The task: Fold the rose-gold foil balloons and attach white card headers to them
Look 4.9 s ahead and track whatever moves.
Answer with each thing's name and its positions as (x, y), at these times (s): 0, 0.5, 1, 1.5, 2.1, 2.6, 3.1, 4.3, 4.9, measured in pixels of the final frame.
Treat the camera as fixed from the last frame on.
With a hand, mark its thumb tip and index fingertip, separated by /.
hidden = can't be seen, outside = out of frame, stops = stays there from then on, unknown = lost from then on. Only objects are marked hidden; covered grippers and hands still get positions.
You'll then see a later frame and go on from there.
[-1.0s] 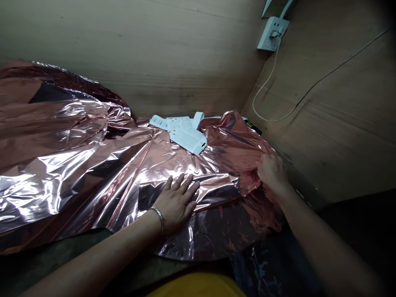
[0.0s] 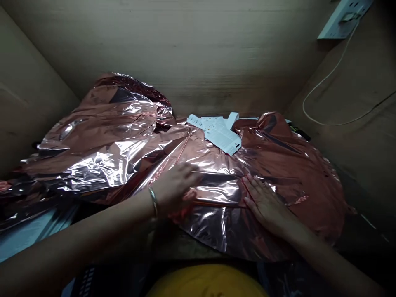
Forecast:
folded rose-gold foil balloon: (223, 189) (210, 188) (197, 212) (193, 205) (198, 195) (197, 217) (194, 203) (207, 226) (195, 192)
left hand: (193, 191)/(200, 173) (183, 218)/(190, 221) (188, 209)/(196, 198) (176, 218)/(188, 202) (181, 211)/(183, 216) (178, 226)/(181, 226) (183, 207)/(189, 193) (189, 224)/(197, 218) (183, 206)/(186, 195)
right hand: (245, 197)/(243, 180) (233, 212)/(221, 194) (219, 211)/(201, 201) (207, 206)/(196, 201) (209, 203)/(204, 204) (211, 208)/(205, 207) (206, 199)/(209, 208) (216, 218)/(205, 207) (207, 197)/(213, 198)

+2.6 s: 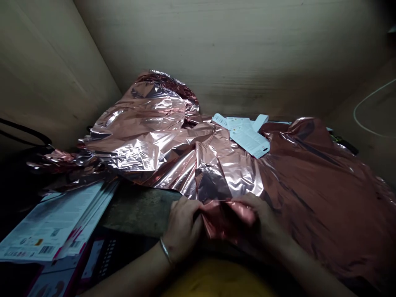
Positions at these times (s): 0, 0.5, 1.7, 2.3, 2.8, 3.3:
folded rose-gold foil balloon: (222, 210) (219, 197) (231, 221) (219, 186) (218, 185) (222, 182)
left hand: (203, 214)/(206, 215) (210, 199)/(215, 186) (214, 215)/(222, 211) (208, 198)/(211, 188) (210, 187)/(204, 186) (216, 188)/(213, 188)
right hand: (236, 205)/(229, 203) (230, 195)/(232, 205) (240, 216)/(229, 203) (231, 194)/(236, 197) (229, 195)/(220, 183) (234, 198)/(223, 182)

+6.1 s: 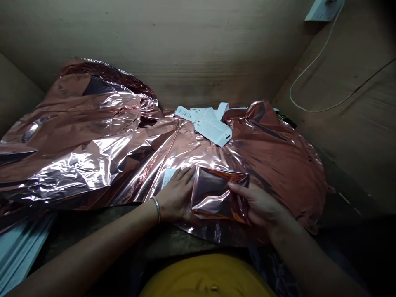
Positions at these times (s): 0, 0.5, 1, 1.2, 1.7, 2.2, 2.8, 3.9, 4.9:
folded rose-gold foil balloon: (220, 196) (251, 182) (245, 199) (235, 197) hidden hidden hidden hidden hidden
white printed card sleeve: (173, 181) (199, 189) (198, 192) (204, 195) (202, 195) (203, 194) (216, 190) (209, 190) (209, 191)
left hand: (200, 223)/(203, 175) (199, 220)/(207, 168) (199, 223)/(208, 171) (205, 226)/(215, 172) (204, 224)/(213, 174) (207, 226)/(219, 176) (202, 219)/(209, 203) (197, 215)/(202, 201) (197, 215)/(203, 201)
right hand: (226, 185)/(223, 182) (255, 178)/(258, 177) (247, 189)/(250, 193) (230, 186)/(228, 186) (224, 207)/(217, 210) (215, 200)/(216, 203) (234, 204)/(230, 204) (210, 210)/(205, 212) (207, 207)/(204, 210)

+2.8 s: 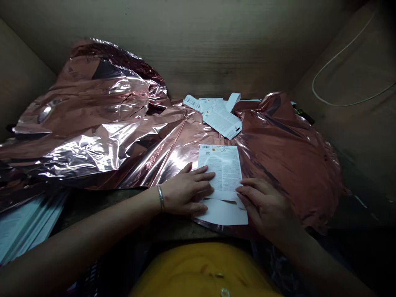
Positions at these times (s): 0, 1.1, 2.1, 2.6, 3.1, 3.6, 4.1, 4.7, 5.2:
white printed card sleeve: (221, 181) (215, 181) (215, 182) (215, 183) (217, 184) (213, 179) (213, 174) (227, 177) (222, 172)
left hand: (205, 209)/(213, 194) (200, 204)/(206, 191) (200, 204)/(207, 191) (199, 203)/(206, 192) (211, 225)/(217, 208) (209, 217)/(209, 211) (202, 199)/(196, 179) (225, 208)/(220, 190) (222, 195)/(217, 184)
right hand: (239, 197)/(235, 197) (214, 201)/(208, 202) (210, 197)/(207, 200) (224, 204)/(221, 208) unknown

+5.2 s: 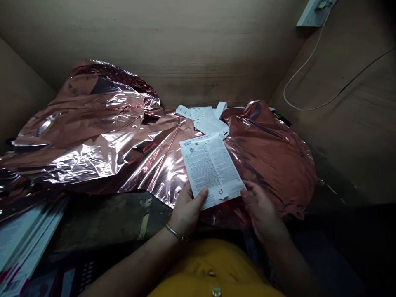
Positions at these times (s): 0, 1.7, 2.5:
large flat rose-gold foil balloon: (121, 139) (120, 151) (115, 121)
left hand: (211, 189)/(208, 182) (99, 123)/(93, 119) (95, 119)/(104, 122)
right hand: (241, 189)/(238, 180) (197, 126)/(198, 125) (130, 84)/(138, 97)

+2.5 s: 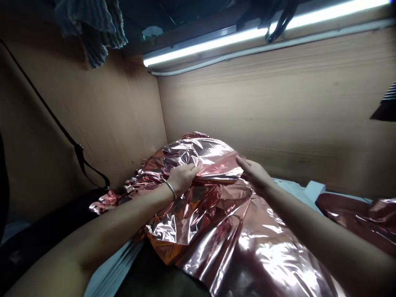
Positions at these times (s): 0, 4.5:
large flat rose-gold foil balloon: (204, 177) (246, 194)
left hand: (193, 174)/(197, 176) (348, 184)/(340, 185)
right hand: (234, 158)/(232, 165) (393, 258)/(383, 233)

